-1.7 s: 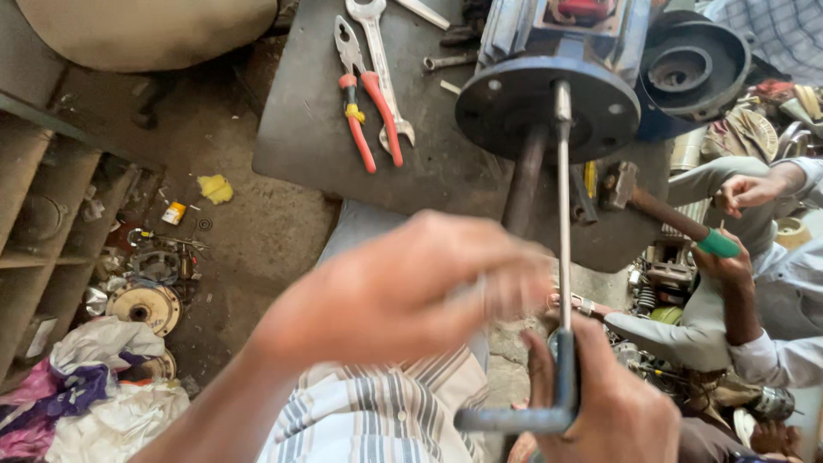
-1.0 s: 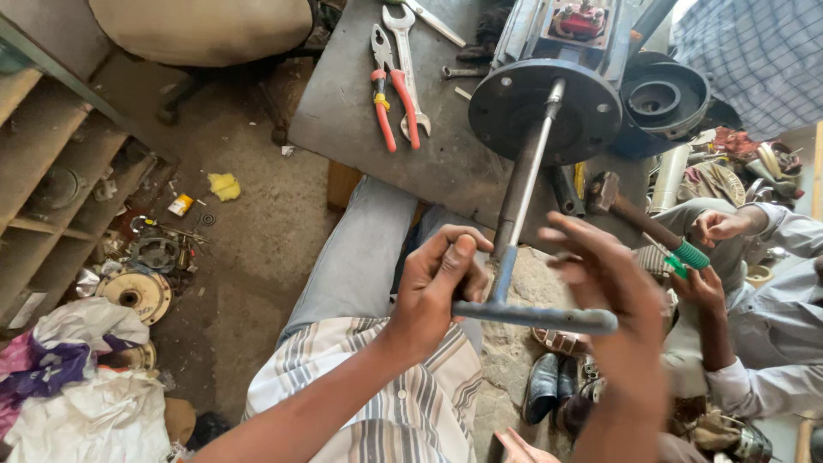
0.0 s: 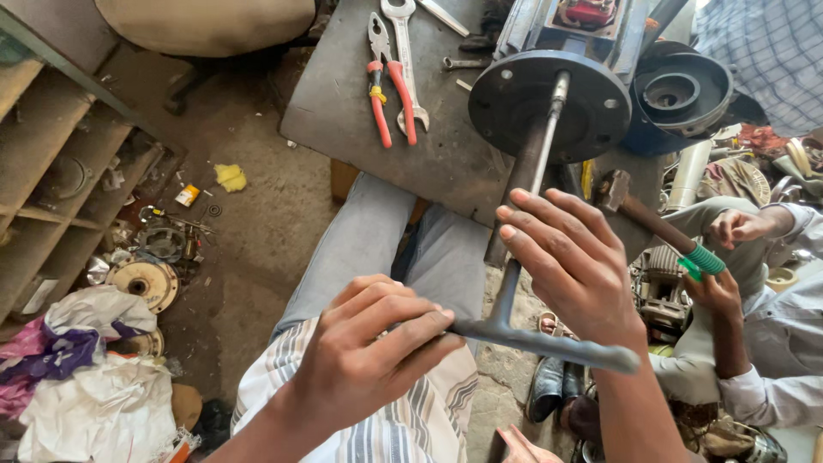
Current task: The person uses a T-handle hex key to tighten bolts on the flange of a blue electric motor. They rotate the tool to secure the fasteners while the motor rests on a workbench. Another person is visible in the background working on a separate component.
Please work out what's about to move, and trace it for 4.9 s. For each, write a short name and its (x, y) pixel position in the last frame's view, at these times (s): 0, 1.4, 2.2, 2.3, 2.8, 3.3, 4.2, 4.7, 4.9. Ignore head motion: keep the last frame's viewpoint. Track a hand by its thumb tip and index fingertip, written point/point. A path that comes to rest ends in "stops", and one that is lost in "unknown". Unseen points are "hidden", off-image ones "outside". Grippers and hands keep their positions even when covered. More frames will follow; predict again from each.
T-handle socket wrench with blue-grey grip: (525, 219) (520, 216) (520, 204) (521, 203) (521, 200) (532, 208) (518, 217) (472, 237) (457, 218)
left hand: (452, 347)/(446, 317) (497, 275)/(540, 283) (508, 263)/(536, 262) (499, 255)/(524, 255) (512, 254)/(513, 252) (520, 246)/(516, 248) (500, 275)/(525, 275) (473, 286)/(498, 284) (466, 262)/(506, 260)
right hand: (517, 241)/(507, 230) (511, 249)/(507, 233) (519, 210)/(526, 196) (521, 209)/(521, 196) (515, 212)/(524, 190) (519, 209)/(531, 193) (501, 226)/(508, 199) (524, 222)/(528, 207) (576, 234)/(543, 214)

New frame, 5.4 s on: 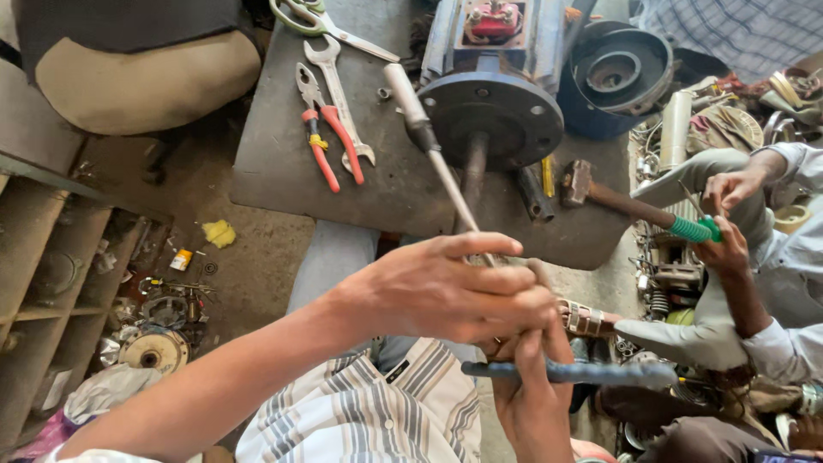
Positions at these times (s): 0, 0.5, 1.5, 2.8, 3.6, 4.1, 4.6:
T-handle socket wrench with blue-grey grip: (471, 229) (503, 268) (371, 153) (375, 149) (372, 185) (481, 244) (498, 251)
yellow-handled screwdriver: (547, 175) (547, 175) (618, 149) (518, 133) (602, 164) (566, 197) (566, 197)
left hand: (512, 300)/(541, 300) (476, 176)/(473, 149) (392, 111)/(386, 119) (397, 115)/(388, 117) (401, 119)/(417, 121) (498, 146)/(519, 148) (506, 162)/(524, 157)
right hand: (534, 344)/(532, 283) (496, 361)/(508, 317) (591, 178)/(602, 178) (520, 154)/(528, 132) (592, 173)/(612, 169) (475, 357)/(485, 287) (483, 330)/(508, 292)

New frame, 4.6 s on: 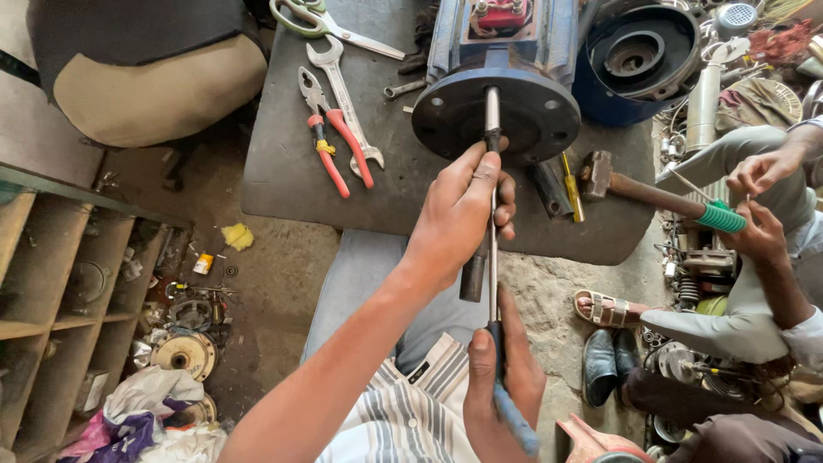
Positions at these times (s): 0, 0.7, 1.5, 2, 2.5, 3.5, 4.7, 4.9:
T-handle socket wrench with blue-grey grip: (494, 251) (471, 251) (464, 236) (460, 238) (464, 240) (456, 241) (405, 284) (317, 233)
left hand: (495, 157)/(514, 149) (494, 188)/(487, 172) (482, 171)/(496, 171) (475, 161)/(492, 164) (474, 160)/(492, 160) (468, 153)/(486, 158) (445, 184)/(461, 172) (359, 140)/(367, 115)
right hand: (482, 333)/(507, 290) (452, 403)/(482, 263) (460, 297)/(436, 273) (452, 284)/(432, 278) (450, 289)/(435, 287) (445, 301)/(432, 280) (429, 295)/(431, 280) (478, 179)/(491, 162)

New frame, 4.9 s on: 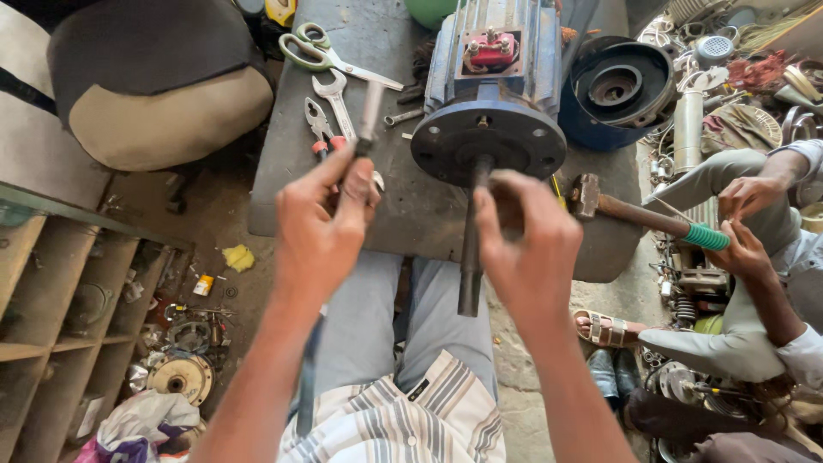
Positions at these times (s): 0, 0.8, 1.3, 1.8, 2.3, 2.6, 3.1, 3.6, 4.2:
T-handle socket wrench with blue-grey grip: (332, 251) (300, 182) (300, 178) (299, 177) (298, 175) (300, 176) (297, 175) (300, 175) (283, 192)
small metal flange bolt: (484, 121) (477, 126) (475, 122) (473, 119) (472, 120) (470, 123) (533, 103) (577, 88) hidden
left hand: (371, 165)/(377, 143) (339, 137)/(333, 110) (336, 135)/(329, 107) (337, 136)/(329, 107) (337, 135)/(330, 108) (338, 136)/(331, 110) (337, 128)/(333, 105) (339, 130)/(336, 106) (314, 127)/(312, 99)
right hand: (480, 200)/(492, 183) (479, 135)/(487, 127) (478, 126)/(491, 134) (473, 128)/(485, 132) (476, 134)/(486, 126) (471, 137)/(484, 130) (601, 140)/(618, 138) (585, 99)/(590, 78) (569, 304)/(581, 288)

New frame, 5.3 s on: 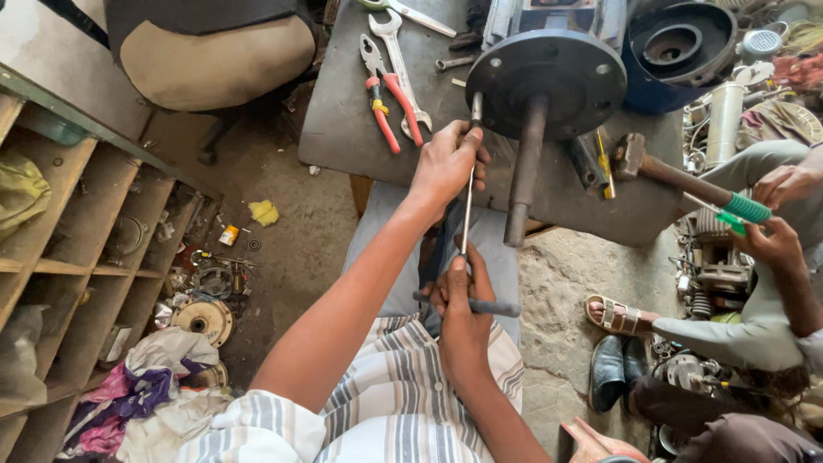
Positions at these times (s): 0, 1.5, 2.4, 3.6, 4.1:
T-handle socket wrench with blue-grey grip: (468, 206) (471, 204) (456, 208) (452, 192) (451, 199)
left hand: (478, 131)/(483, 140) (547, 157)/(529, 179) (495, 219)/(491, 197) (336, 181)/(344, 180) (428, 189)/(428, 191)
right hand: (458, 258)/(448, 239) (456, 271)/(446, 261) (414, 311)/(427, 246) (430, 256)/(424, 236) (431, 263)/(424, 246)

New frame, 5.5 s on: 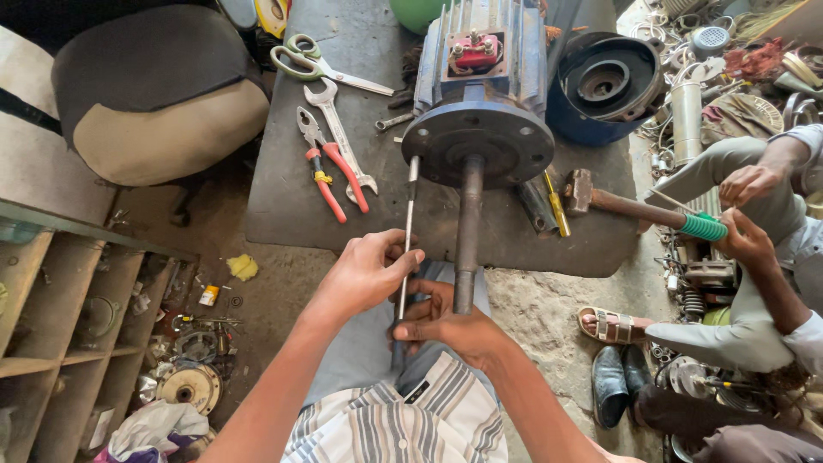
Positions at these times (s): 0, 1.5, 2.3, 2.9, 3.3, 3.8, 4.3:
left hand: (421, 252)/(411, 243) (421, 243)/(418, 244) (422, 231)/(422, 233) (420, 233)/(421, 229) (413, 238)/(414, 236) (419, 243)/(421, 236) (415, 237)/(415, 226)
right hand: (397, 332)/(389, 303) (416, 342)/(391, 309) (392, 333)/(386, 322) (394, 333)/(390, 311) (394, 346)/(382, 321) (388, 337)/(377, 312) (391, 323)/(386, 317)

